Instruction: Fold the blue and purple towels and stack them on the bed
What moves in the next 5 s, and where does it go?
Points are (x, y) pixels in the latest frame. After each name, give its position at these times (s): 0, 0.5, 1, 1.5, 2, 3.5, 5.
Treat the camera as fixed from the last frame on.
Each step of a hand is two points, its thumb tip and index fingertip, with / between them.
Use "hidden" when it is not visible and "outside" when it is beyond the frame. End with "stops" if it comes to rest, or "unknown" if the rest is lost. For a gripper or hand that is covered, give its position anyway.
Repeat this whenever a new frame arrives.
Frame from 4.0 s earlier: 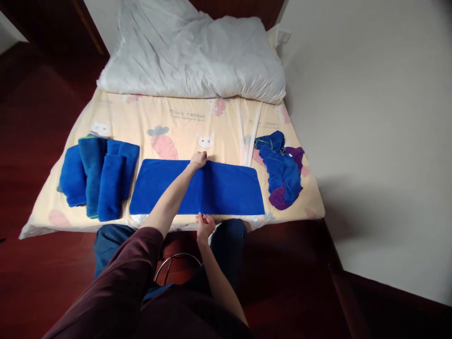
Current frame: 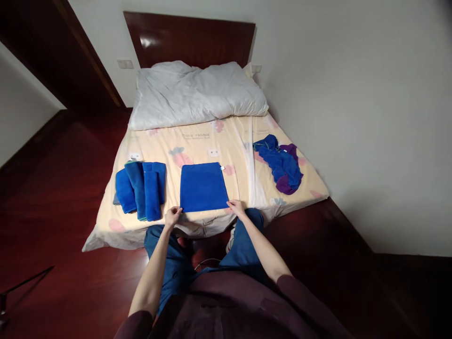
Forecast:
blue towel: (203, 187) (204, 191) (205, 193) (204, 195) (205, 197) (206, 195) (204, 188)
left hand: (183, 208)/(180, 211) (181, 213)/(178, 214) (183, 216)/(180, 216) (183, 181)/(183, 184) (186, 169)/(186, 171) (186, 168)/(186, 168) (198, 174)/(195, 168)

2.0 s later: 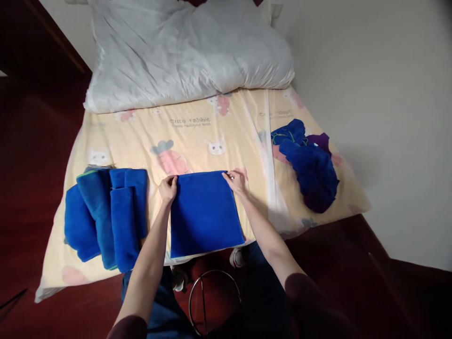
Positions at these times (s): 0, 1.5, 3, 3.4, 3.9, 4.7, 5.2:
blue towel: (205, 213) (206, 208) (204, 201) stops
left hand: (176, 176)/(177, 176) (177, 174)/(177, 173) (195, 186)/(190, 174) (189, 179)/(180, 169) (203, 197)/(200, 184) (199, 229)/(194, 212) (178, 257)/(171, 237)
right hand: (225, 172)/(227, 177) (228, 168)/(229, 171) (200, 185)/(198, 174) (215, 174)/(219, 163) (203, 197)/(202, 184) (212, 221)/(212, 205) (247, 237)/(240, 223)

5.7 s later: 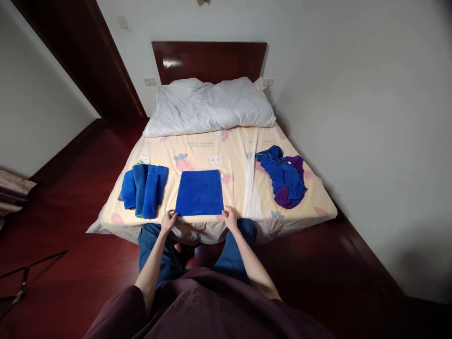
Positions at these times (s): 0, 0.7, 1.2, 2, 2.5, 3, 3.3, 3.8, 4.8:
left hand: (176, 213)/(175, 211) (181, 209)/(179, 204) (181, 216)/(182, 209) (182, 217)/(186, 214) (179, 223)/(185, 217) (178, 216)/(181, 213) (179, 209)/(179, 210) (178, 207)/(179, 209) (181, 211)/(177, 204)
right hand: (223, 211)/(224, 206) (220, 208)/(220, 203) (218, 215)/(218, 204) (219, 216)/(213, 212) (224, 216)/(217, 212) (224, 215)/(219, 210) (222, 206)/(222, 209) (222, 203)/(222, 207) (223, 208)/(228, 203)

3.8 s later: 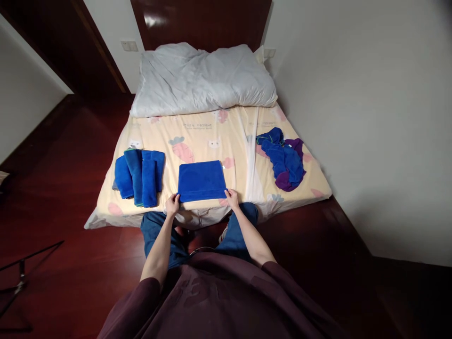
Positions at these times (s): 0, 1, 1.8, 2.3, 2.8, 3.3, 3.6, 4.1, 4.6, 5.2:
blue towel: (202, 181) (201, 182) (202, 181) (201, 189) stops
left hand: (179, 194)/(180, 196) (182, 198)/(178, 191) (184, 201)/(190, 191) (179, 212)/(187, 204) (178, 213)/(186, 205) (178, 200)/(178, 199) (178, 198)/(178, 198) (178, 198)/(177, 197) (185, 209)/(188, 198) (184, 206)/(188, 195)
right hand: (224, 189)/(224, 193) (226, 193)/(230, 188) (220, 198)/(214, 190) (228, 205)/(218, 201) (228, 205)/(219, 200) unknown

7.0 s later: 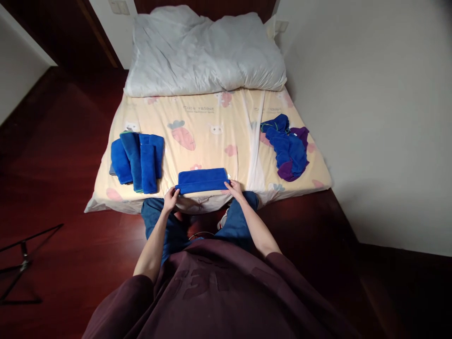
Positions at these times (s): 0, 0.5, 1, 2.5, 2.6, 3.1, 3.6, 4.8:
left hand: (179, 189)/(179, 190) (180, 187)/(179, 187) (185, 194)/(184, 181) (179, 199)/(187, 189) (179, 199)/(186, 188) (178, 186)/(177, 184) (178, 184)/(177, 183) (183, 196)/(184, 194)
right hand: (225, 182)/(225, 184) (223, 180)/(224, 183) (221, 188)/(220, 178) (225, 194)/(217, 186) (225, 192)/(218, 185) (223, 180)/(223, 182) (222, 179)/(224, 183) (221, 181)/(218, 177)

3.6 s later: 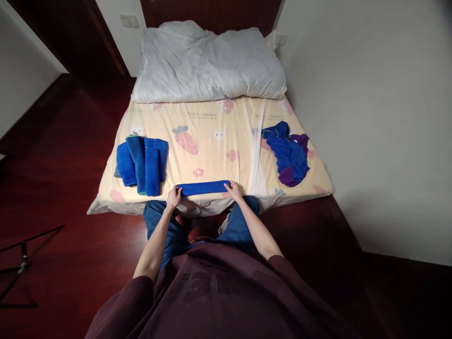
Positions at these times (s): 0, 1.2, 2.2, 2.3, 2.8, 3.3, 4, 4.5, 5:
blue towel: (203, 187) (203, 186) (205, 185) (205, 182) (188, 167) (170, 168) (170, 172) (167, 161) (167, 161)
left hand: (181, 187)/(180, 186) (185, 199)/(187, 197) (190, 175)/(190, 177) (191, 172)/(190, 174) (181, 157)/(182, 156) (165, 160)/(163, 158) (165, 164)/(164, 164) (156, 163)/(138, 153) (178, 176)/(178, 176)
right hand: (224, 183)/(226, 187) (223, 185)/(220, 181) (220, 193)/(217, 186) (218, 193)/(216, 186) (182, 183)/(186, 175) (161, 178)/(164, 172) (161, 179)/(166, 177) (166, 181)/(182, 163) (159, 183)/(161, 179)

